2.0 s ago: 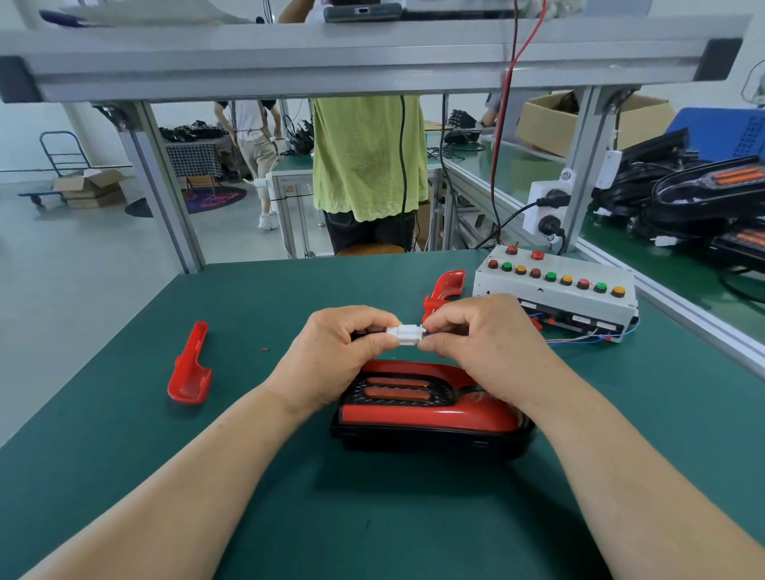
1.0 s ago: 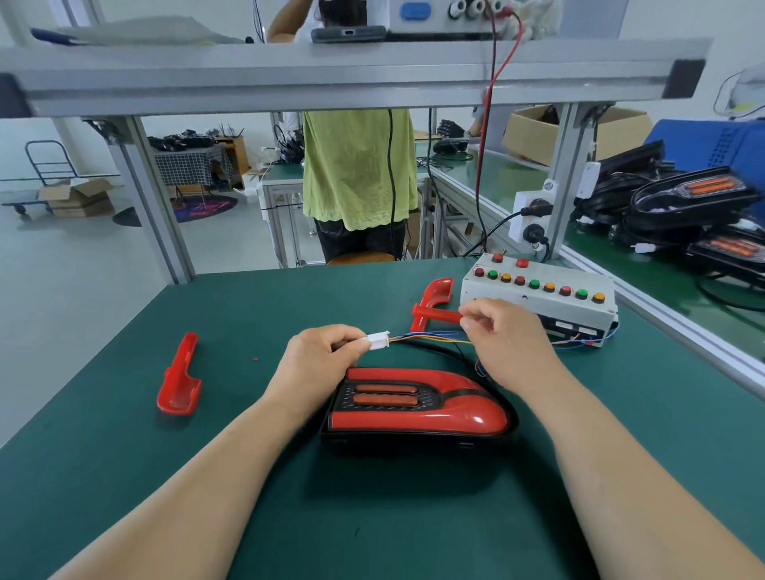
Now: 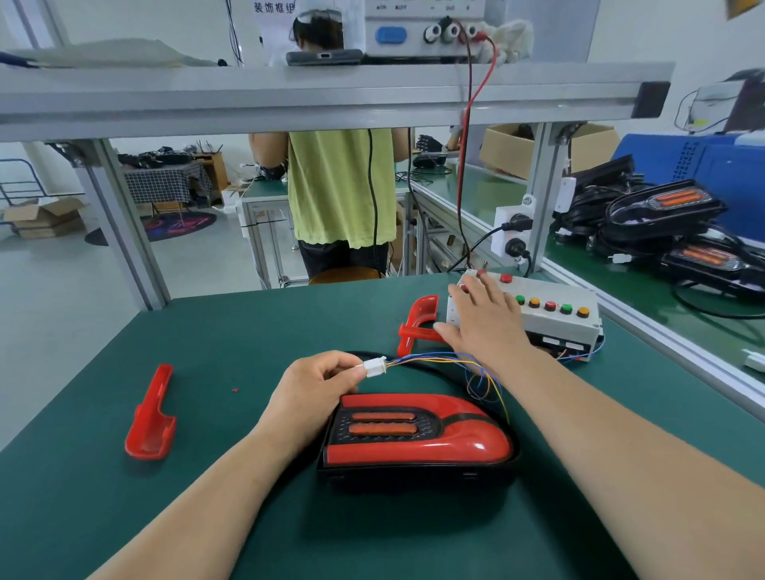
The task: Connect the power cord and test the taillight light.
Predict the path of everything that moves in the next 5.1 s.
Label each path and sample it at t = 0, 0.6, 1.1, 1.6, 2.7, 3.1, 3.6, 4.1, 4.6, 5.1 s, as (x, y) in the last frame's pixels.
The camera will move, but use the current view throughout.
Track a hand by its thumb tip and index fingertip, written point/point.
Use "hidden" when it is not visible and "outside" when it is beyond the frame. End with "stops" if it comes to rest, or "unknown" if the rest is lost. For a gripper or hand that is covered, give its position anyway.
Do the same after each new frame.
right hand: (433, 320)/(452, 282) (430, 322)/(449, 286) (429, 326)/(446, 289) (428, 325)/(446, 288) (437, 317)/(462, 279) (483, 302)/(507, 271) (473, 307)/(489, 280) stops

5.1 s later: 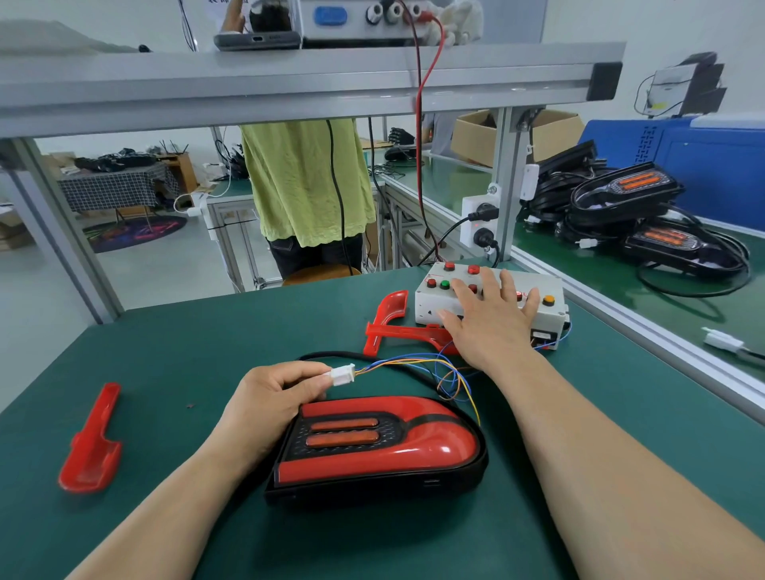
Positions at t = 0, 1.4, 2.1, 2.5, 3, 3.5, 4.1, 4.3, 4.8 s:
multicolored test wires with white plug: (403, 358) (403, 357) (404, 358) (403, 358) (403, 359) (404, 360) (372, 364) (354, 360) (373, 340)
left hand: (331, 375)/(335, 369) (330, 377)/(332, 369) (344, 371)/(339, 366) (347, 371)/(340, 366) (329, 377)/(333, 369) (328, 376)/(334, 368) (326, 374)/(333, 370) (322, 370)/(329, 367) (339, 351)/(347, 343)
right hand: (443, 305)/(455, 278) (442, 303)/(455, 273) (442, 307)/(454, 275) (442, 308)/(455, 275) (440, 309)/(456, 275) (437, 284)/(453, 250) (358, 329)/(374, 362) (345, 363)/(352, 370) (348, 353)/(348, 345)

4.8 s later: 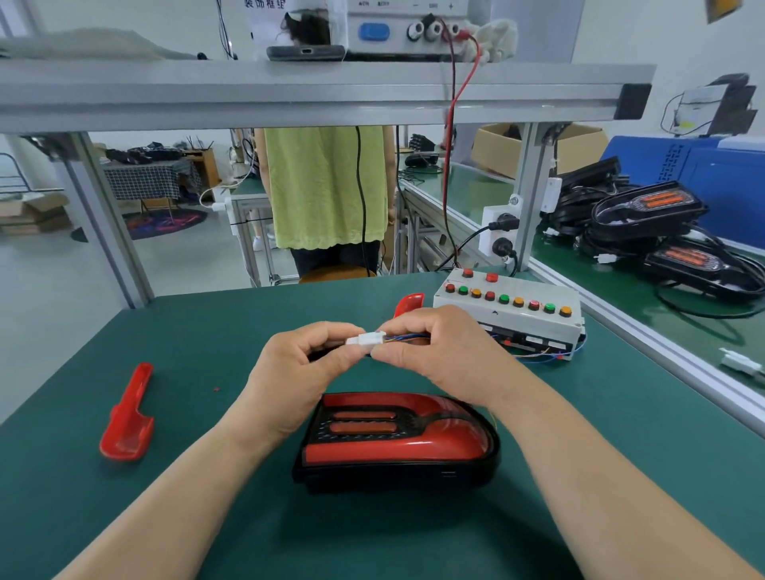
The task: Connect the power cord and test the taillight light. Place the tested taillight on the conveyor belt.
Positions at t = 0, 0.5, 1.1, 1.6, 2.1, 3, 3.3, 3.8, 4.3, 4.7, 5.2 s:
red and black taillight with cord: (397, 437) (397, 437) (397, 437) (397, 437) (397, 437) (397, 437) (397, 437) (401, 450) (373, 364) (349, 314) (382, 332)
multicolored test wires with white plug: (397, 337) hidden (410, 367) hidden hidden (512, 389) (502, 394) (532, 382) stops
left hand: (363, 346)/(372, 338) (366, 350)/(372, 341) (367, 358)/(374, 349) (374, 362)/(380, 351) (374, 361)/(382, 350) (344, 353)/(338, 367) (355, 370)/(339, 395) (376, 405)/(336, 424) (328, 344)/(314, 390) (307, 314)/(299, 343) (334, 326)/(311, 368)
right hand: (372, 348)/(371, 341) (366, 348)/(372, 346) (375, 357)/(377, 356) (384, 360)/(384, 356) (386, 363)/(388, 357) (478, 352)/(505, 365) (458, 347)/(460, 322) (450, 382)/(444, 385) (447, 287)/(419, 307) (420, 269)/(418, 276) (382, 304)/(365, 311)

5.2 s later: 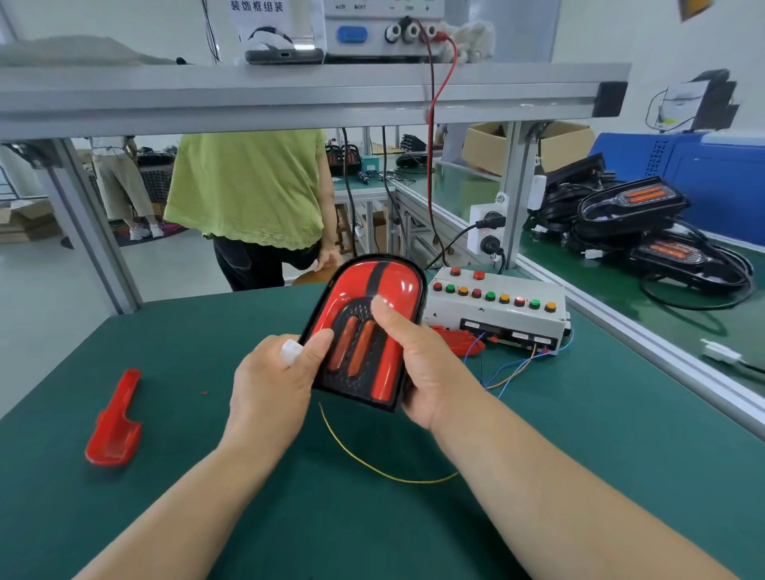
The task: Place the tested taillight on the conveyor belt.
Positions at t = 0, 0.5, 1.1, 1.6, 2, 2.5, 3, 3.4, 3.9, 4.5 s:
red and black taillight with cord: (365, 331) (356, 367) (351, 372) (371, 342) (380, 336) (355, 370) (342, 367) (363, 325) (426, 306) (595, 262)
left hand: (319, 327)/(298, 369) (234, 328)/(226, 358) (267, 389)/(259, 404) (318, 397)/(317, 391) (323, 400)/(323, 399) (298, 348)/(297, 365) (300, 334)/(330, 346) (298, 318)/(351, 330) (353, 299)/(396, 294) (506, 265)/(546, 253)
right hand: (365, 303)/(351, 311) (359, 338)/(337, 348) (354, 346)/(331, 355) (379, 321)/(352, 329) (388, 319)/(357, 324) (362, 363)/(333, 362) (340, 352)/(328, 353) (376, 288)/(389, 297) (471, 267)/(429, 295) (640, 234)/(580, 268)

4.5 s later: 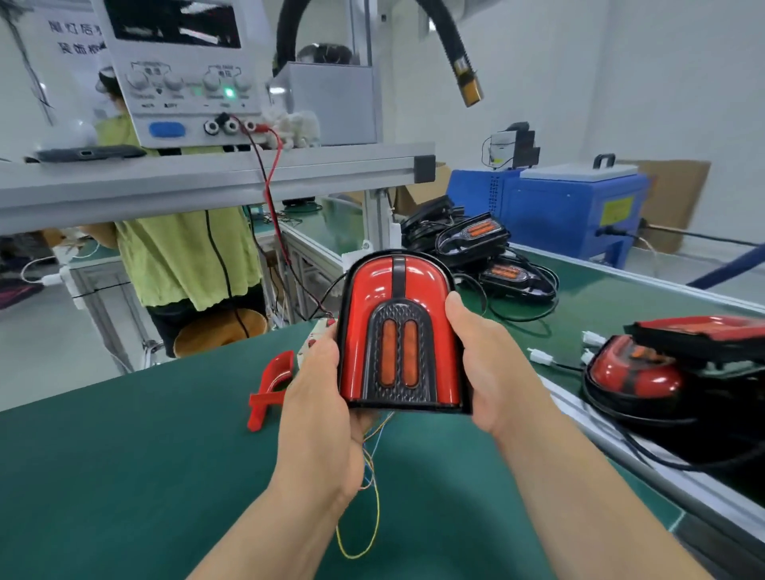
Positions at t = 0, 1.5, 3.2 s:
red and black taillight with cord: (400, 334) outside outside
left hand: (342, 338)/(373, 321) outside (756, 331)/outside
right hand: (444, 293)/(411, 323) outside outside

